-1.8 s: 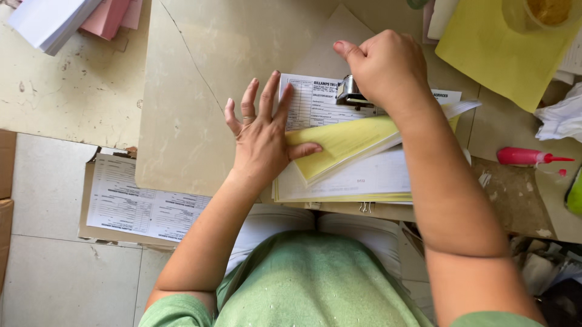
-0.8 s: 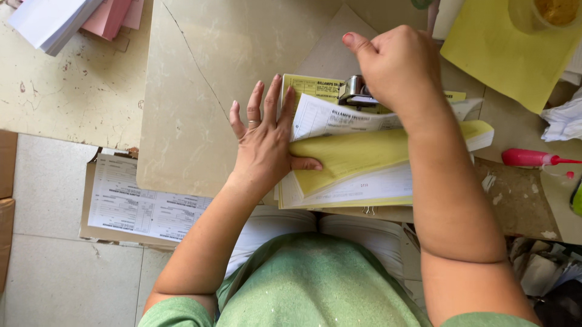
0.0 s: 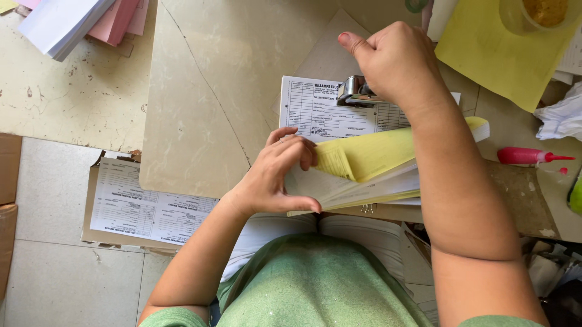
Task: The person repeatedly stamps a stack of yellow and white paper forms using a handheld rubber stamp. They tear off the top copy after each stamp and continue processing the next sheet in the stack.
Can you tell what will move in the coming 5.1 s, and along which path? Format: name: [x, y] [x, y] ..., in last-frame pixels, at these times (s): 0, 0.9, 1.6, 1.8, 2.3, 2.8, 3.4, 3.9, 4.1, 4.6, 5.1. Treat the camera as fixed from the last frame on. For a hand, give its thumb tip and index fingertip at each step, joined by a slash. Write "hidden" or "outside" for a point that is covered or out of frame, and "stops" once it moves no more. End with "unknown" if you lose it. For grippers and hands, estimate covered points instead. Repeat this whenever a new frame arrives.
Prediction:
metal numbering stamp: [356, 92] [361, 78] [356, 92] [355, 92] [366, 80] [356, 92] [354, 94] [365, 84] [358, 90] [360, 89] [372, 71]
left hand: [318, 212]/[303, 170] [323, 151]/[299, 101] [323, 149]/[306, 125] [325, 153]/[291, 92] [330, 168]/[323, 149] [323, 146]/[303, 128] [323, 147]/[289, 90] [328, 169]/[319, 158] [330, 181]/[316, 156] [318, 152]/[289, 91] [319, 152]/[302, 108]
right hand: [340, 35]/[387, 73] [361, 16]/[405, 64] [342, 35]/[388, 71] [343, 37]/[384, 74] [360, 20]/[408, 65] [341, 37]/[383, 77] [339, 48]/[375, 80] [357, 30]/[386, 73] [352, 42]/[371, 83] [348, 46]/[369, 89] [372, 8]/[411, 61]

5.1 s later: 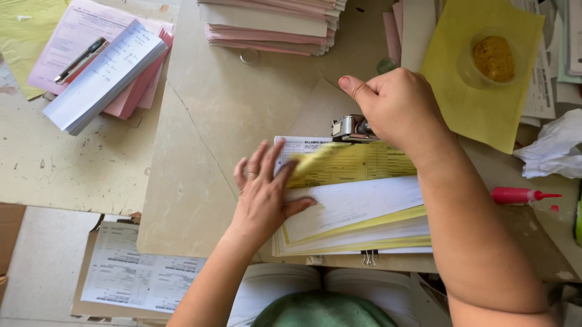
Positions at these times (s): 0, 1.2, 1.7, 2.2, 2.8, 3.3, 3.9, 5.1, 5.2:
metal numbering stamp: [353, 129] [352, 130] [344, 145] [339, 144] [346, 142] [339, 146] [353, 128] [355, 126] [353, 131]
left hand: [314, 204]/[295, 163] [314, 205]/[287, 153] [315, 210]/[300, 200] [316, 192]/[283, 147] [295, 212]/[317, 194] [315, 202]/[286, 151] [317, 213]/[311, 188] [317, 201]/[290, 160] [318, 207]/[301, 177]
right hand: [346, 79]/[385, 119] [346, 83]/[374, 122] [331, 100]/[360, 136] [326, 106]/[350, 139] [335, 97]/[367, 132] [329, 105]/[357, 135] [345, 81]/[378, 121] stops

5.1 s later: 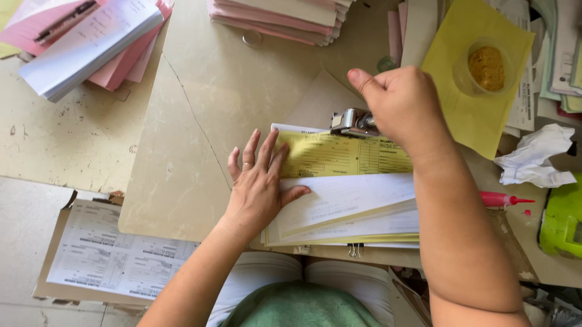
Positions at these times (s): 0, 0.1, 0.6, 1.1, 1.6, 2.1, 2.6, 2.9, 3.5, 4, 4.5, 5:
metal numbering stamp: [355, 123] [352, 127] [338, 142] [346, 128] [337, 139] [344, 134] [336, 140] [332, 138] [345, 127] [341, 125] [337, 140] [348, 124]
left hand: [309, 194]/[285, 151] [310, 200]/[295, 169] [295, 203]/[301, 154] [300, 208]/[278, 145] [312, 218]/[303, 180] [306, 208]/[283, 150] [301, 219]/[288, 151] [302, 218]/[274, 139] [303, 218]/[311, 187] [300, 242]/[298, 224] [298, 214]/[276, 134] [299, 212]/[285, 148]
right hand: [354, 76]/[380, 119] [352, 79]/[378, 121] [332, 99]/[356, 132] [343, 85]/[370, 122] [330, 97]/[356, 132] [340, 90]/[360, 127] [330, 99]/[355, 130] [325, 104]/[347, 133] [346, 84]/[369, 121] [339, 80]/[362, 120] [331, 99]/[357, 133] [346, 80]/[383, 117]

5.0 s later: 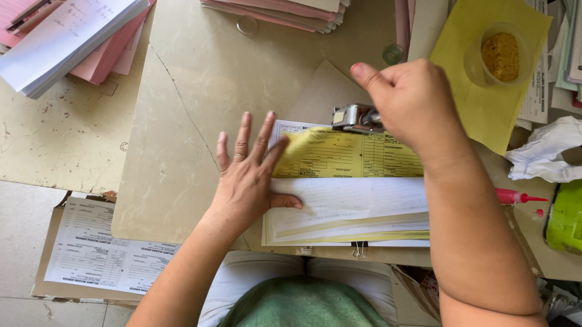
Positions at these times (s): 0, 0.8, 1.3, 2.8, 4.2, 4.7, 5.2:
metal numbering stamp: [357, 118] [342, 134] [356, 125] [354, 122] [355, 122] [345, 134] [342, 132]
left hand: [303, 209]/[288, 142] [302, 213]/[274, 127] [305, 208]/[311, 190] [303, 200]/[299, 160] [289, 219]/[318, 185] [300, 215]/[300, 188] [319, 216]/[304, 223]
right hand: [355, 69]/[396, 111] [335, 94]/[359, 128] [353, 71]/[389, 113] [349, 75]/[391, 113] [353, 72]/[396, 113] [341, 91]/[365, 127] [338, 97]/[359, 127]

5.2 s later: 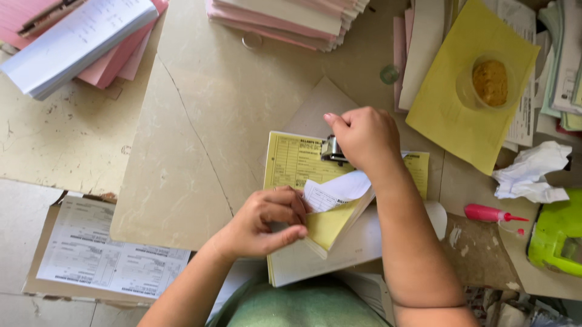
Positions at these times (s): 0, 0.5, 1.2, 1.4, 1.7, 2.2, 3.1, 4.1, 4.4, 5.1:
metal numbering stamp: [334, 150] [389, 155] [385, 168] [380, 163] [361, 157] [349, 139] [332, 157] [335, 156] [333, 155] [338, 148]
clipped stack of yellow and white forms: [347, 200] [347, 199] [348, 202] [348, 206] [345, 211] [343, 205] stops
left hand: [309, 230]/[294, 236] [340, 215]/[312, 185] [323, 211]/[316, 184] [322, 222]/[318, 197] [315, 226]/[318, 206] [302, 216]/[273, 152] [292, 214]/[277, 155] [284, 219]/[295, 188] [287, 219]/[269, 149] [279, 238]/[305, 200]
right hand: [330, 117]/[349, 146] [421, 117]/[438, 172] [415, 133]/[432, 190] [406, 125]/[419, 181] [382, 117]/[401, 169] [364, 98]/[384, 144] [329, 120]/[349, 149] [335, 118]/[350, 147] [332, 121]/[348, 149] [341, 108]/[359, 139]

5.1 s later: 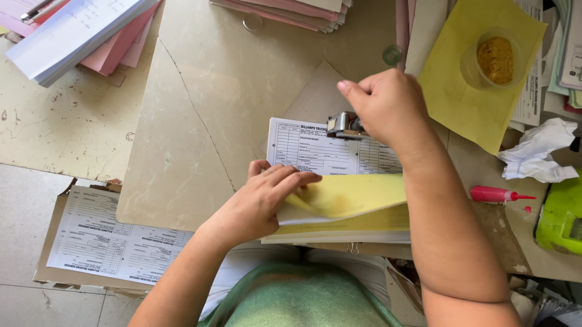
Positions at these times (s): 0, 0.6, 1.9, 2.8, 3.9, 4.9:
metal numbering stamp: [346, 126] [337, 136] [347, 126] [338, 135] [362, 123] [361, 147]
left hand: [287, 218]/[313, 179] [299, 200]/[273, 127] [295, 202]/[276, 136] [299, 199]/[283, 129] [296, 171]/[296, 179] [317, 216]/[303, 201]
right hand: [349, 86]/[367, 117] [333, 100]/[350, 128] [349, 90]/[365, 117] [337, 101]/[356, 128] [363, 79]/[403, 111] [364, 117]/[388, 150]

